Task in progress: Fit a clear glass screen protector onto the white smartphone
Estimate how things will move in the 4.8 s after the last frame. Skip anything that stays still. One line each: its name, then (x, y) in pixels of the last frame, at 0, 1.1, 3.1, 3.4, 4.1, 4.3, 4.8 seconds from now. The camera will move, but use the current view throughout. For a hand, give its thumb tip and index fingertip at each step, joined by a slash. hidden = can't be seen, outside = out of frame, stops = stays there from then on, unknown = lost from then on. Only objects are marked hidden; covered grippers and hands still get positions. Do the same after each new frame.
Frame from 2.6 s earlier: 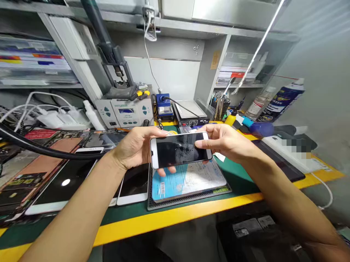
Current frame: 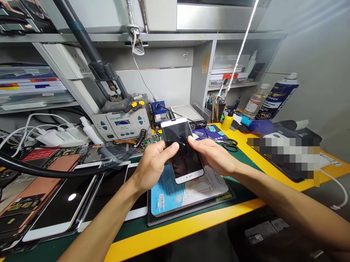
white smartphone: (182, 151) (188, 159) (191, 161) (193, 160) (195, 159) (196, 159) (193, 161)
black-edged clear glass screen protector: (182, 151) (188, 159) (191, 160) (193, 160) (195, 159) (196, 159) (193, 161)
left hand: (181, 143)/(184, 151) (185, 149)/(177, 165) (191, 149)/(187, 164) (201, 161)/(197, 159) unknown
right hand: (188, 138)/(193, 161) (191, 132)/(195, 158) (192, 132)/(189, 133) (191, 130)/(192, 135) (194, 128)/(194, 133) (194, 127)/(194, 132) (191, 130)/(191, 135)

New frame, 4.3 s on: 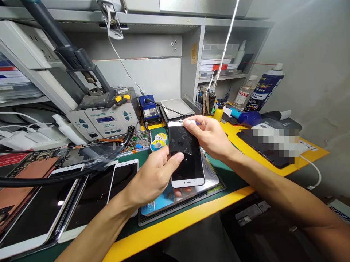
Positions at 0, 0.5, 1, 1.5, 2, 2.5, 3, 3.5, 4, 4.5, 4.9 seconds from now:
white smartphone: (185, 154) (183, 156) (182, 156) (182, 149) (176, 145) (168, 141) (168, 140) (175, 144) (181, 152) (181, 155) (185, 161)
black-edged clear glass screen protector: (185, 154) (183, 156) (182, 156) (182, 149) (176, 145) (168, 141) (168, 140) (175, 144) (181, 152) (181, 155) (185, 161)
left hand: (193, 157)/(190, 160) (185, 148)/(185, 162) (192, 171)/(187, 152) (186, 151)/(184, 156) (181, 146)/(181, 144) (172, 140)/(174, 139) (173, 141)/(174, 139) (180, 146)/(181, 147) (185, 154)/(181, 162) (188, 161)/(180, 164) (188, 161)/(179, 169)
right hand: (182, 121)/(183, 126) (180, 123)/(181, 129) (179, 124)/(180, 129) (181, 119)/(185, 138) (178, 134)/(183, 143) (183, 158)/(165, 137) (184, 158)/(173, 147) (186, 137)/(179, 133) (185, 136)/(179, 120) (175, 149)/(173, 120) (174, 140)/(174, 132)

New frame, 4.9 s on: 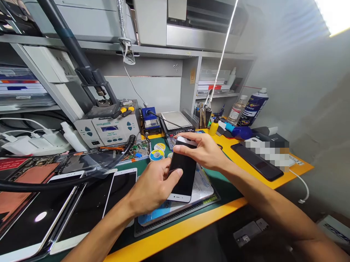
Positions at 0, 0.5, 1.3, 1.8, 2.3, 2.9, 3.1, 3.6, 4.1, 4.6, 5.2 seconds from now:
white smartphone: (183, 170) (179, 153) (167, 154) (164, 154) (166, 156) (170, 150) (174, 148) (176, 146) (176, 145) (171, 137) (170, 133)
black-edged clear glass screen protector: (183, 170) (179, 153) (167, 154) (164, 154) (166, 156) (170, 150) (174, 148) (176, 147) (176, 147) (171, 137) (170, 133)
left hand: (185, 170)/(177, 178) (171, 148)/(170, 160) (166, 146)/(158, 147) (152, 139)/(152, 149) (162, 143)/(158, 147) (153, 139)/(160, 146) (155, 142)/(163, 149) (161, 153)/(162, 151) (161, 159)/(165, 145) (158, 150)/(159, 142) (155, 147)/(155, 137)
right hand: (174, 150)/(173, 143) (188, 127)/(188, 141) (174, 152)/(180, 147) (175, 152)/(184, 147) (174, 154)/(184, 149) (180, 145)/(185, 139) (182, 140)/(186, 136) (185, 138)/(186, 135) (185, 137)/(185, 134) (179, 136)/(181, 133) (187, 131)/(189, 136)

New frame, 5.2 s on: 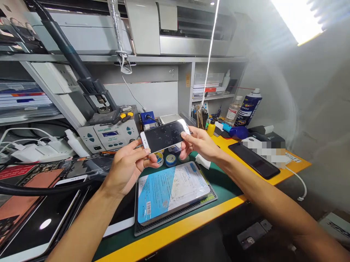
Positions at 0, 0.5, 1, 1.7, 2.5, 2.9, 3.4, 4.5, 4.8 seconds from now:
white smartphone: (166, 136) (156, 142) (157, 142) (155, 144) (152, 142) (152, 142) (173, 159) (151, 143) (152, 143)
black-edged clear glass screen protector: (166, 136) (156, 142) (157, 142) (155, 145) (152, 144) (152, 143) (173, 159) (155, 146) (156, 145)
left hand: (152, 150)/(152, 141) (155, 146)/(137, 128) (138, 139)/(139, 131) (163, 150)/(161, 151) (159, 149)/(160, 156) (162, 149)/(165, 153) (160, 151)/(181, 165) (158, 146)/(160, 144) (160, 148)/(162, 144)
right hand: (181, 134)/(184, 138) (163, 159)/(165, 168) (165, 161)/(170, 173) (159, 163)/(166, 159) (171, 158)/(176, 144) (173, 142)/(175, 144) (180, 133)/(179, 135) (168, 170)/(160, 149) (168, 171)/(159, 150)

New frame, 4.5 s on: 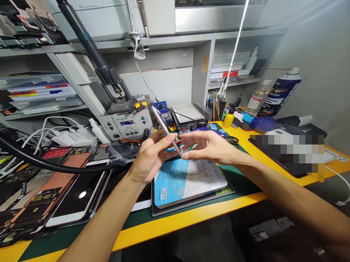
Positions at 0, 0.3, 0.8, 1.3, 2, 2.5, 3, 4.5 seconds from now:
white smartphone: (167, 131) (168, 131) (169, 133) (170, 133) (169, 133) (169, 133) (167, 133) (155, 127)
black-edged clear glass screen protector: (171, 134) (172, 134) (172, 134) (172, 135) (173, 135) (177, 132) (179, 130) (176, 130)
left hand: (174, 135)/(176, 132) (176, 136)/(177, 133) (176, 138)/(177, 134) (177, 138)/(177, 134) (176, 139)/(177, 136) (175, 138)/(178, 135) (165, 137)/(171, 133) (155, 131)/(161, 117)
right hand: (184, 159)/(175, 138) (184, 160)/(174, 139) (185, 161)/(175, 145) (187, 160)/(175, 144) (187, 158)/(175, 139) (190, 155)/(176, 136) (196, 150)/(179, 134) (189, 156)/(180, 130)

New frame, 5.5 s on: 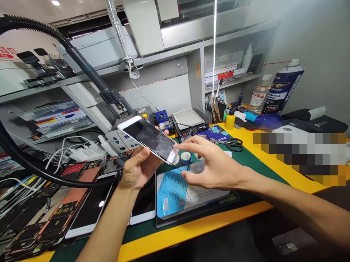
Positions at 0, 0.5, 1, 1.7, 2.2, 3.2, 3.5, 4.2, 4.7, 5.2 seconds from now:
white smartphone: (149, 140) (148, 139) (148, 139) (152, 141) (155, 142) (159, 144) (157, 145) (157, 151) (162, 158) (170, 170)
black-edged clear glass screen protector: (175, 153) (176, 154) (176, 155) (178, 159) (178, 159) (179, 157) (183, 138) (190, 118) (189, 134) (166, 170)
left hand: (149, 145)/(154, 128) (150, 145)/(151, 126) (150, 145)/(151, 126) (150, 144)/(156, 128) (152, 144)/(163, 131) (154, 146)/(165, 135) (147, 144)/(160, 132) (147, 140)/(171, 150) (153, 143)/(175, 156) (166, 153)/(185, 187)
right hand: (185, 172)/(173, 150) (186, 172)/(173, 150) (185, 175)/(172, 151) (185, 183)/(171, 152) (184, 184)/(171, 152) (185, 184)/(172, 152) (201, 139)/(181, 139) (218, 116)/(192, 129) (212, 141)/(193, 130) (204, 178)/(177, 149)

